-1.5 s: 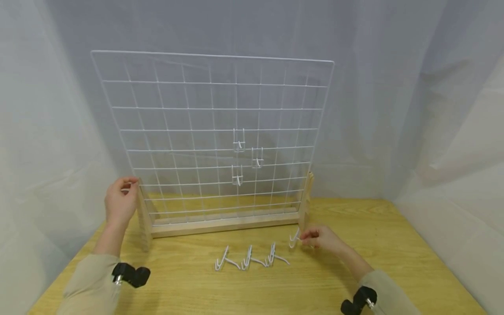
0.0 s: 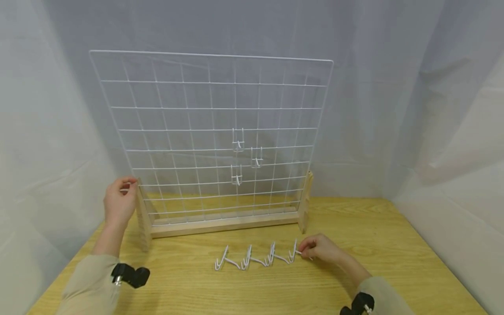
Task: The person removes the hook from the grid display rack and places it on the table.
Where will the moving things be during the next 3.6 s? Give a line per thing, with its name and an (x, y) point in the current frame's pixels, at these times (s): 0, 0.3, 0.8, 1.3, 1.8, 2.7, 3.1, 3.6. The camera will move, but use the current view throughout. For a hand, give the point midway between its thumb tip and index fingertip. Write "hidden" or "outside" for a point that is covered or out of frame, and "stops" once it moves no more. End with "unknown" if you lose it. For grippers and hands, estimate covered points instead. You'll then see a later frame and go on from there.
right hand: (293, 250) (292, 250) (292, 251) (293, 249) (294, 234) (288, 199) (281, 186) (271, 171)

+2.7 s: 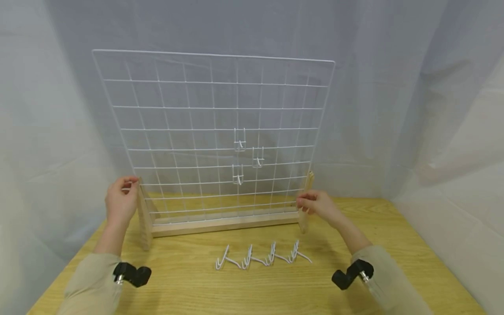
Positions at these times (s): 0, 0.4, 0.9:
right hand: (289, 199) (282, 186) (272, 171)

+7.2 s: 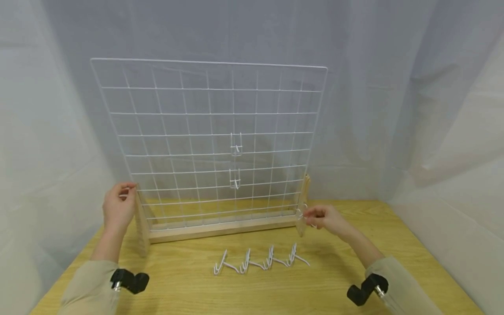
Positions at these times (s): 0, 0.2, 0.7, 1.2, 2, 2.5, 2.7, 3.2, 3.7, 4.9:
white metal hook: (302, 214) (304, 216) (311, 224) (316, 231) (316, 244) (315, 252) stops
right hand: (297, 216) (299, 219) (307, 225) (311, 232) (312, 243) (311, 249) (310, 250) (309, 252) (309, 252) (306, 236)

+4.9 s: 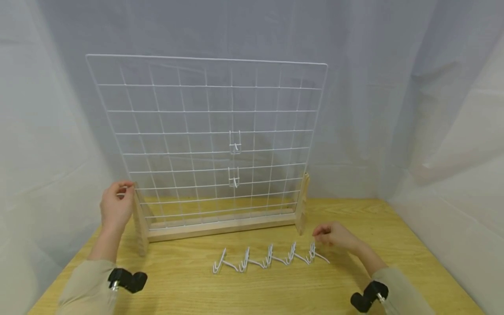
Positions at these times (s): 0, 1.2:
right hand: (306, 234) (276, 202)

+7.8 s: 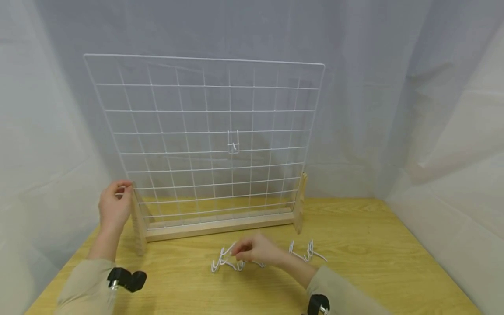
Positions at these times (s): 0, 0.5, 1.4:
white metal hook: (226, 255) (222, 273) (218, 284)
right hand: (229, 254) (224, 270) (221, 282)

